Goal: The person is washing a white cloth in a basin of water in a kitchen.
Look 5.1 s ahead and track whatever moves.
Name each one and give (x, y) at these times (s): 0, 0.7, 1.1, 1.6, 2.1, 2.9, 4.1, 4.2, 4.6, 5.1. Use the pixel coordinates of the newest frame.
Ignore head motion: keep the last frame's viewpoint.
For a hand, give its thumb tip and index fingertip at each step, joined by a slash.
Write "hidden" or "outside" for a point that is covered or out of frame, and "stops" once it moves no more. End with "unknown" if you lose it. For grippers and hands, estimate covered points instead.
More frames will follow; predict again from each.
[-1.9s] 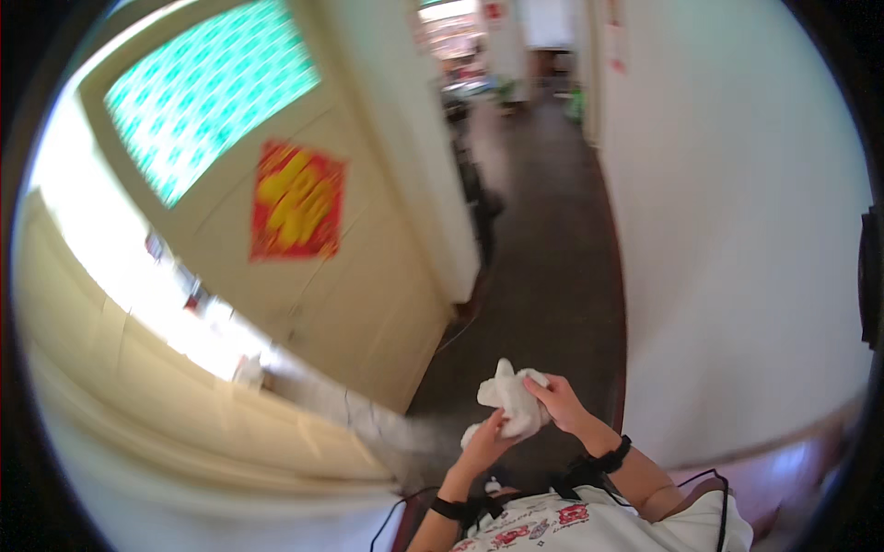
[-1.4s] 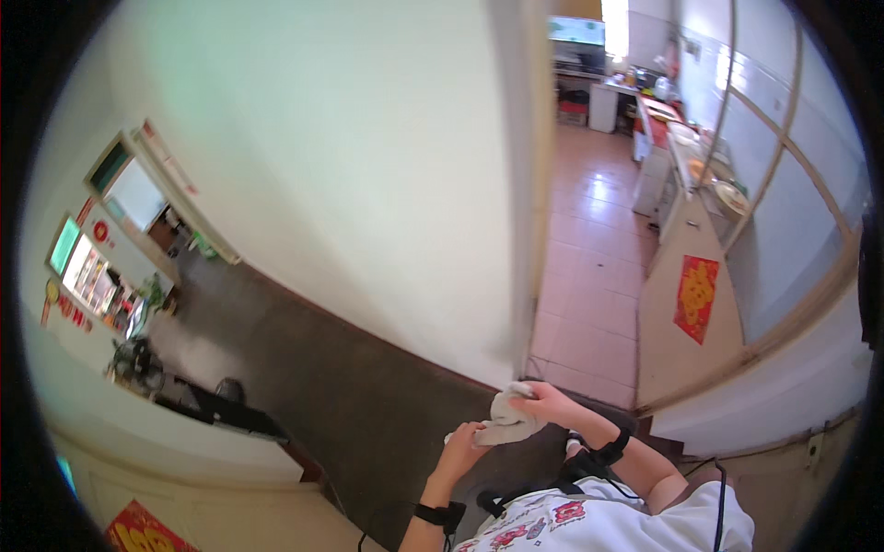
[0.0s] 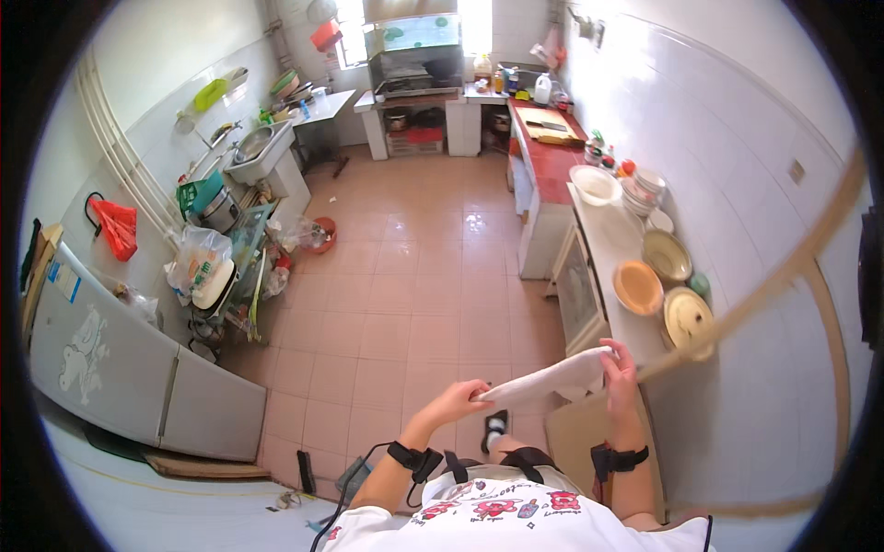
white cloth: (548, 378) (379, 200) (398, 160) (359, 129) (318, 123) (253, 116) (262, 175) (268, 175) (267, 167) (264, 164)
left hand: (493, 403)/(489, 395) (360, 251)/(364, 256) (368, 178)/(370, 183) (343, 144)/(339, 141) (296, 138)/(292, 137) (246, 130)/(244, 130) (273, 168)/(265, 173) (275, 171)/(268, 174) (273, 168)/(267, 175) (269, 163)/(266, 167)
right hand: (604, 356)/(604, 342) (404, 167)/(398, 157) (426, 137)/(425, 131) (376, 116)/(373, 113) (334, 106)/(332, 104) (266, 106)/(261, 106) (266, 173)/(260, 174) (267, 176)/(263, 178) (259, 164)/(263, 166) (270, 160)/(264, 163)

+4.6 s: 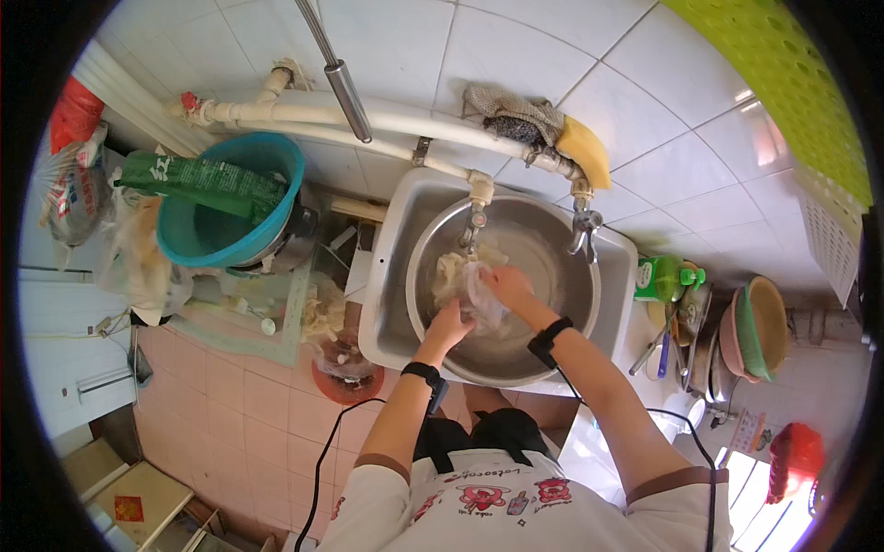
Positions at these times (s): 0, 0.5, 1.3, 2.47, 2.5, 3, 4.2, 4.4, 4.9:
right hand: (485, 276)/(491, 278) (490, 315)/(487, 292) (503, 293)/(510, 270) (478, 308)/(476, 294) (472, 311)/(469, 296) (466, 270)/(472, 266) (478, 281)/(479, 276) (484, 276)/(474, 267) (511, 341)/(492, 340)

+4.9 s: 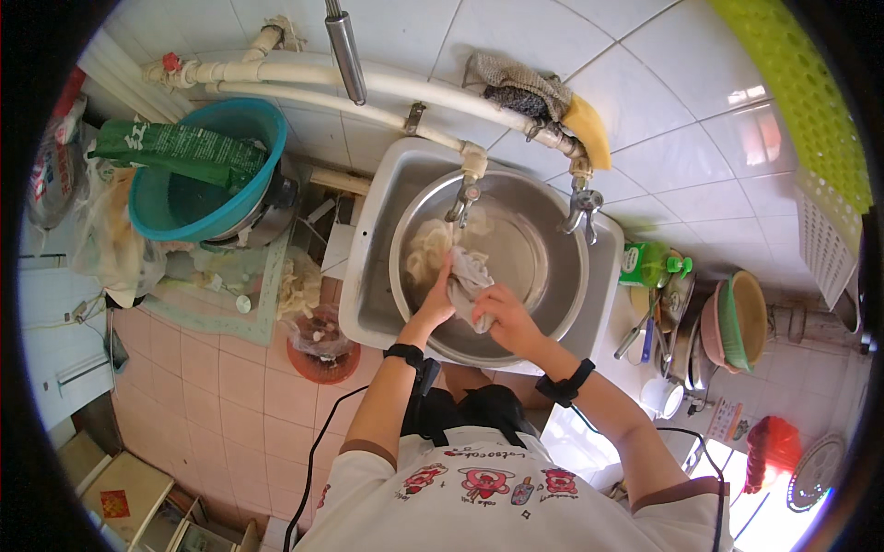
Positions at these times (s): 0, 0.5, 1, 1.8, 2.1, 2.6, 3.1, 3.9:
white cloth: (470, 283) (454, 290) (448, 280) (450, 287) (452, 279) (457, 282) (454, 275) (477, 269)
left hand: (467, 296)/(448, 257) (452, 293)/(446, 274) (441, 278)/(435, 269) (443, 288)/(452, 277) (450, 279)/(439, 267) (442, 270)/(434, 267) (446, 279)/(447, 273) (432, 276)/(429, 262)
right hand: (499, 320)/(481, 319) (454, 292)/(448, 266) (448, 249)/(451, 247) (453, 283)/(446, 261) (452, 262)/(448, 244) (472, 320)/(450, 298) (452, 274)/(453, 269) (521, 280)/(527, 269)

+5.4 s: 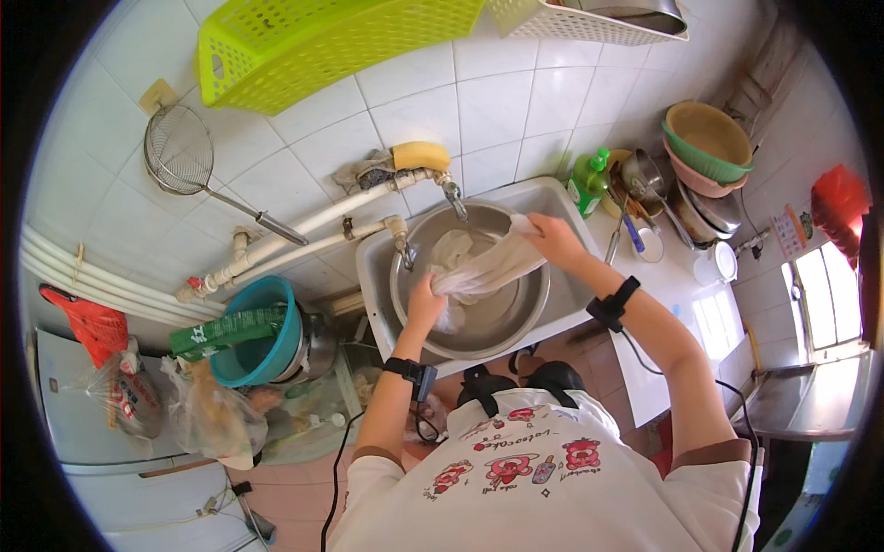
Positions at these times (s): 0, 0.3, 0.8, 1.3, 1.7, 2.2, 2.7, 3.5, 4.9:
white cloth: (483, 268) (456, 282) (453, 258) (449, 248) (460, 236) (459, 258) (439, 255) (393, 247) (505, 241)
thin cream-colored rag: (452, 253) (452, 253) (452, 253) (452, 253) (452, 253) (452, 253) (452, 253) (451, 296) (462, 300)
left hand: (445, 292)/(437, 273) (434, 274)/(441, 257) (434, 253)/(443, 235) (464, 264)/(447, 239) (489, 277)/(475, 253) (446, 259)/(442, 237) (426, 251)/(419, 228) (376, 244)/(365, 223) (423, 261)/(434, 267)
right hand: (526, 235)/(525, 223) (494, 295)/(493, 269) (452, 285)/(450, 260) (460, 249)/(450, 229) (470, 198)/(466, 192) (496, 271)/(497, 245) (443, 291)/(437, 269) (499, 304)/(505, 300) (518, 236)/(505, 214)

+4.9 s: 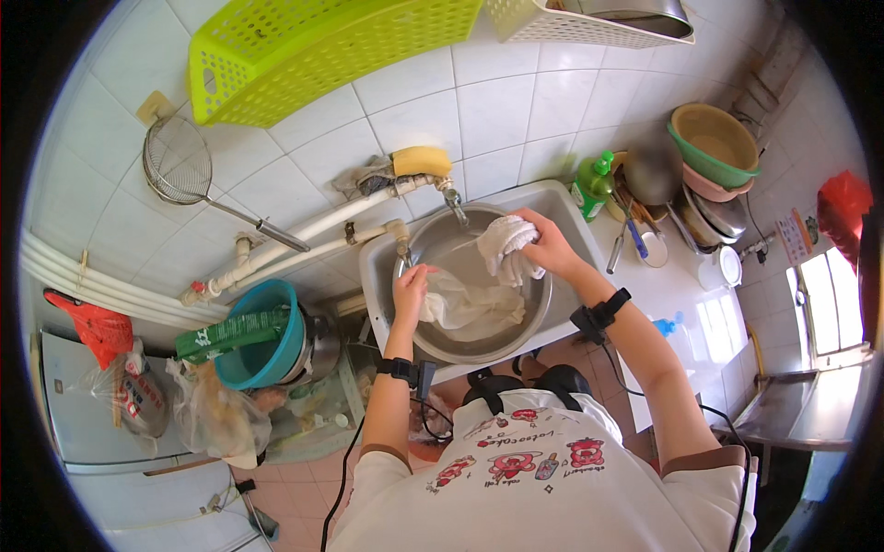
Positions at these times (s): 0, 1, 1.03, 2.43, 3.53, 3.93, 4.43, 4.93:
white cloth: (507, 248) (552, 210) (553, 208) (483, 272) (479, 297) (469, 303) (462, 291) (470, 280)
thin cream-colored rag: (464, 305) (462, 304) (460, 305) (431, 281) stops
left hand: (425, 267)/(436, 272) (402, 312)/(408, 315) (400, 312)/(406, 315) (484, 294)/(472, 268) (475, 299)/(476, 283) (484, 294)/(482, 290) (471, 298)/(458, 282) (459, 273)/(461, 261)
right hand: (520, 244)/(507, 221) (566, 209)/(564, 176) (568, 206)/(567, 171) (495, 282)/(490, 255) (486, 311)/(477, 290) (477, 283)/(464, 277) (475, 293)/(466, 277) (466, 275)/(472, 257)

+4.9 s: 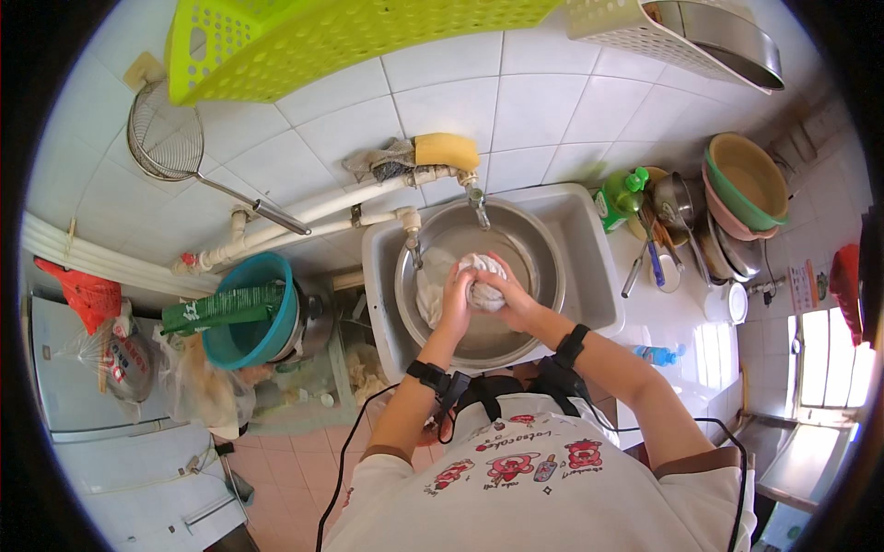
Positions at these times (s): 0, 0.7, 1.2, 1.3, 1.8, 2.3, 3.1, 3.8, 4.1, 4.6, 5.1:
white cloth: (482, 282) (471, 292) (469, 299) (474, 301) (471, 299) (461, 298) (487, 289) (481, 295) (467, 294) (460, 300) (451, 307)
left hand: (471, 273)/(474, 258) (432, 264)/(471, 259) (460, 280)/(474, 277) (469, 283)/(479, 278) (471, 278)/(470, 277) (453, 282)/(450, 279) (476, 264)/(497, 261) (479, 274)/(481, 270) (465, 278)/(465, 279) (463, 280)/(461, 280) (461, 308)/(441, 297)
right hand: (480, 278)/(486, 255) (470, 295)/(462, 296) (474, 288)/(460, 298) (471, 304)/(463, 308) (459, 326)/(455, 303) (449, 316)/(455, 300) (486, 307)/(471, 307) (460, 320)/(460, 314) (448, 314)/(453, 305) (447, 316)/(456, 302) (454, 332)/(448, 302)

